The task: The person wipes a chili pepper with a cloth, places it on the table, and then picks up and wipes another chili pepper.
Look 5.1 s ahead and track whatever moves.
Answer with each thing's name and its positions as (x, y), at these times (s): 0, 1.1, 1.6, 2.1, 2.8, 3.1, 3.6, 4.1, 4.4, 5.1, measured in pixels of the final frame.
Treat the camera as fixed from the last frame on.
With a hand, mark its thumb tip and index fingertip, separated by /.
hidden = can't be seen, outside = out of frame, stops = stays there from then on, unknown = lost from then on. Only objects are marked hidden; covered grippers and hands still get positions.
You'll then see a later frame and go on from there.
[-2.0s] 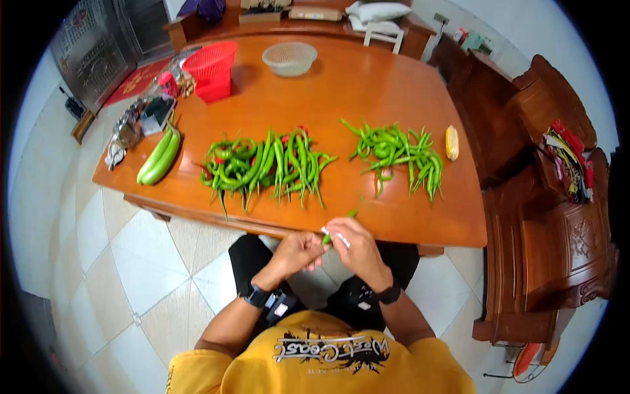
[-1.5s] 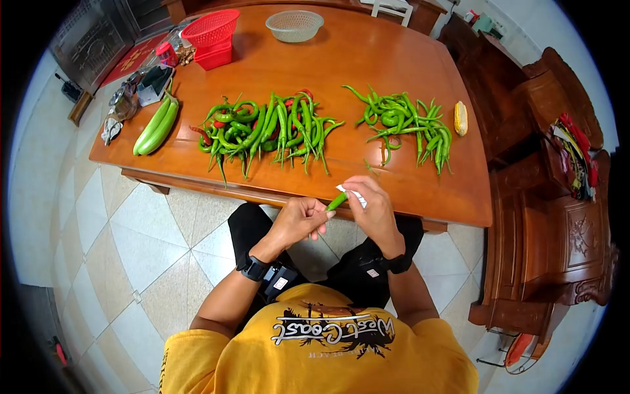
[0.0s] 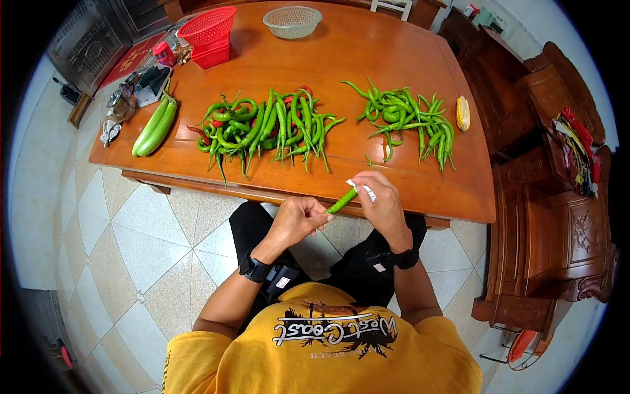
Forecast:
white cloth: (364, 190) (386, 179) (373, 212) (381, 234) (386, 201) (345, 205) (373, 185) (368, 183) (349, 198) (366, 180)
thick green chili pepper: (344, 200) (290, 117) stops
small curved green chili pepper: (390, 147) (385, 150) (346, 180) (351, 219) (346, 196) (346, 195) (346, 192) (351, 194) (342, 202) (349, 193)
left hand: (332, 217)/(325, 220) (288, 147)/(293, 144) (318, 176)/(318, 172) (336, 208)/(333, 194) (336, 208)/(334, 213) (338, 210)/(336, 213) (336, 207)/(332, 205) (335, 210)/(334, 203) (331, 208)/(327, 204) (331, 208)/(325, 206)
right hand: (360, 187)/(355, 180) (383, 179)/(380, 166) (369, 212)/(359, 203) (377, 238)/(365, 236) (382, 203)/(379, 189) (345, 206)/(342, 196) (374, 187)/(374, 174) (369, 186)/(367, 175) (348, 201)/(346, 190) (368, 182)/(366, 173)

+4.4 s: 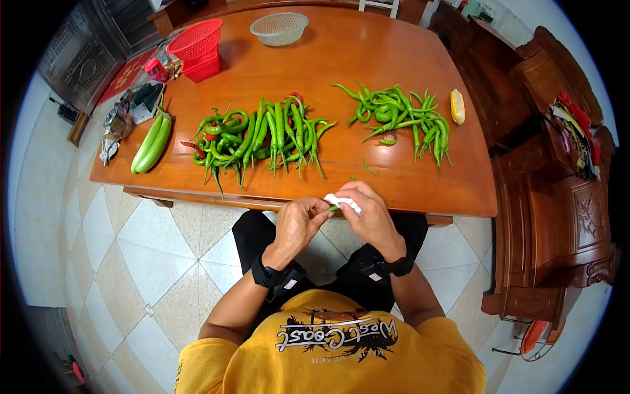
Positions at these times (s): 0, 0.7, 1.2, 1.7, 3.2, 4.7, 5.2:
white cloth: (344, 202) (360, 183) (346, 196) (337, 205) (353, 194) (345, 197) (344, 197)
left hand: (328, 213)/(323, 209) (327, 213)/(321, 212) (326, 211)/(320, 215) (325, 212)/(319, 218) (326, 209)/(323, 223) (329, 212)/(326, 226) (329, 213)/(326, 227)
right hand: (343, 205)/(341, 195) (362, 185)/(360, 175) (350, 199)/(345, 188) (340, 208)/(335, 197) (356, 197)/(352, 187) (348, 200)/(344, 191) (347, 200)/(343, 191)

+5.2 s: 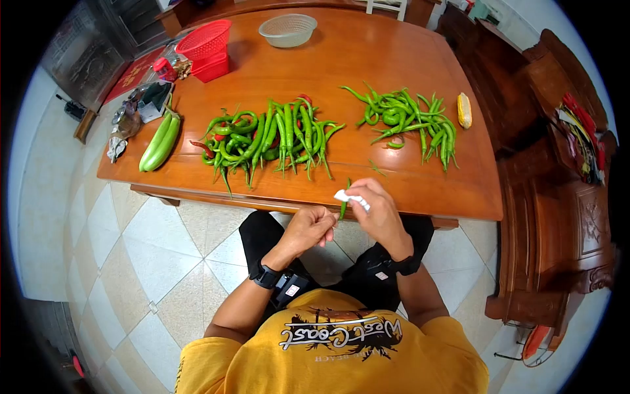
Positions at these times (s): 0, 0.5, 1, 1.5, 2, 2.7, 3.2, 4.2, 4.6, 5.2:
white cloth: (351, 199) (364, 193) (374, 191) (399, 182) (427, 127) (427, 147) (426, 163) (388, 194) (367, 212) (361, 200)
small curved green chili pepper: (345, 203) (332, 189) (288, 132) hidden hidden hidden hidden hidden hidden hidden
green chili pepper with hooked tip: hidden hidden hidden hidden hidden hidden hidden (362, 170) (344, 200) (351, 216)
bunch of green chili peppers: (408, 117) (408, 117) (408, 117) (408, 117) (408, 117) (401, 124) (407, 139) stops
left hand: (337, 214)/(333, 229) (324, 202)/(321, 216) (268, 132)/(276, 148) (267, 142)/(266, 144) (264, 180)/(265, 188) (259, 189)/(262, 198) (284, 196)/(285, 204) (340, 219)/(340, 208) (359, 232)/(361, 235) (344, 239)/(352, 240)
right hand: (354, 202)/(351, 193) (365, 196)/(362, 187) (374, 193)/(372, 184) (399, 184)/(397, 175) (428, 131)/(431, 111) (420, 138)/(413, 120) (428, 167)/(423, 145) (371, 198)/(371, 183) (356, 214)/(359, 199) (364, 205)/(361, 194)

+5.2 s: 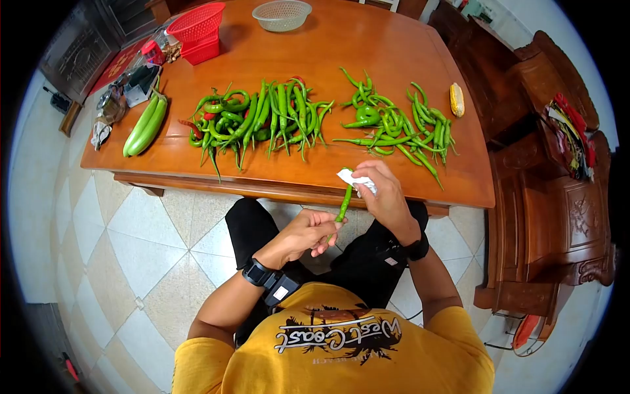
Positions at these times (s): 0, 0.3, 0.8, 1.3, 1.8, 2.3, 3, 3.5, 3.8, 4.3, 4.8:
white cloth: (357, 181) (341, 214) (346, 205) (365, 179) (373, 178) (364, 188) (370, 178) (357, 190) (363, 177) (357, 175) (350, 183)
green chili pepper with hooked tip: (346, 198) (350, 187) (342, 216) (350, 199) (352, 194) (349, 198) (353, 195) (346, 192) (344, 188) (342, 189) (338, 189)
left hand: (340, 223)/(348, 224) (340, 226)/(344, 229) (342, 226)/(345, 226) (340, 220)/(342, 219) (343, 217)/(339, 213) (344, 216)/(338, 215) (336, 212)/(341, 220) (330, 201)/(339, 218) (327, 200)/(337, 215) stops
right hand: (360, 187)/(358, 175) (346, 222)/(339, 211) (349, 211)/(344, 200) (367, 185)/(363, 173) (374, 184)/(370, 172) (368, 193)/(364, 181) (372, 184)/(368, 172) (361, 195)/(354, 184) (367, 183)/(362, 171) (361, 180)/(356, 168) (353, 189)/(348, 178)

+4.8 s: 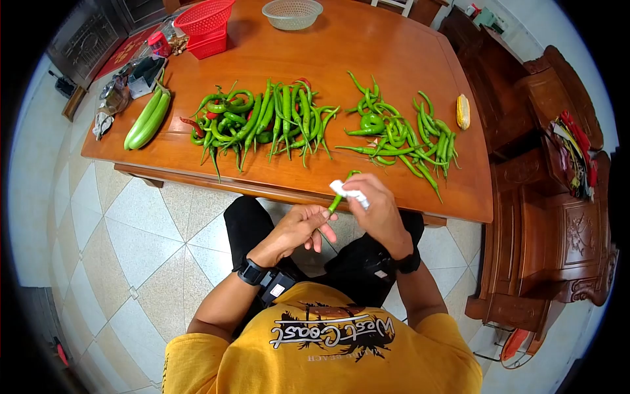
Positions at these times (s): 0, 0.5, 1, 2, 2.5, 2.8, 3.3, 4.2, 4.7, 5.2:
white cloth: (349, 193) (358, 193) (364, 183) (334, 208) (335, 210) (358, 176) (337, 212) (332, 209) (333, 208) (354, 180)
green chili pepper with hooked tip: (338, 198) (341, 195) (342, 192) (335, 186) (335, 186) (332, 193) (335, 189) (337, 183) (338, 182) (331, 195)
left hand: (327, 211)/(334, 221) (329, 213)/(336, 223) (328, 210)/(336, 223) (322, 209)/(330, 217) (319, 208)/(330, 219) (318, 211)/(329, 220) (320, 210)/(331, 220) (317, 208)/(324, 218) stops
right hand: (352, 198)/(348, 188) (357, 197)/(352, 186) (363, 188)/(360, 176) (336, 213)/(330, 203) (336, 215)/(329, 204) (362, 182)/(358, 168) (338, 220)/(330, 209) (332, 215)/(326, 205) (331, 212)/(329, 201) (353, 183)/(351, 174)

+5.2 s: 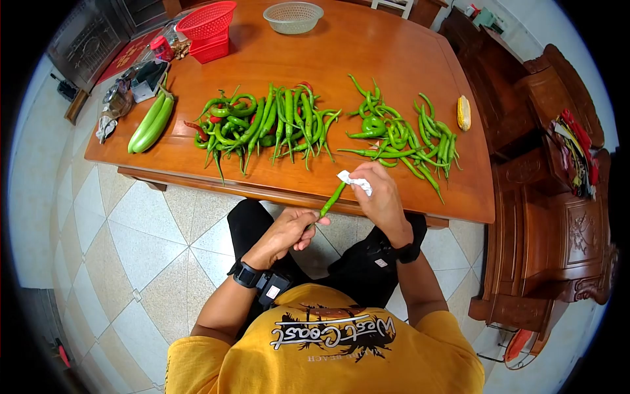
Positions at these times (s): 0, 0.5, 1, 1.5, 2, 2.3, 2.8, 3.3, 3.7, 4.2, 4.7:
white cloth: (356, 182) (355, 182) (331, 216) (383, 165) (384, 158) (387, 162) (381, 173) (366, 198) (332, 213) (378, 196) (385, 184)
green chili pepper with hooked tip: (334, 197) (334, 197) (335, 184) (320, 166) (266, 108) stops
long straight green chili pepper: (365, 153) (365, 153) (365, 153) (365, 153) (369, 152) (369, 158) (361, 179) (348, 207) (361, 195) (355, 194) (354, 189)
left hand: (316, 212)/(326, 224) (315, 212)/(325, 225) (315, 208)/(320, 225) (304, 188)/(315, 199) (259, 126)/(255, 117) (268, 148)/(258, 134) (315, 180)/(316, 176) (337, 212)/(339, 216) (337, 213)/(341, 217) (336, 212)/(339, 208) (333, 211)/(337, 207)
right hand: (355, 186)/(353, 176) (356, 185)/(354, 176) (328, 221)/(321, 211) (383, 169)/(382, 157) (388, 167)/(386, 153) (387, 169)/(389, 156) (376, 179)/(375, 165) (364, 202)/(361, 190) (340, 213)/(333, 212) (378, 199)/(373, 192) (389, 187)/(384, 175)

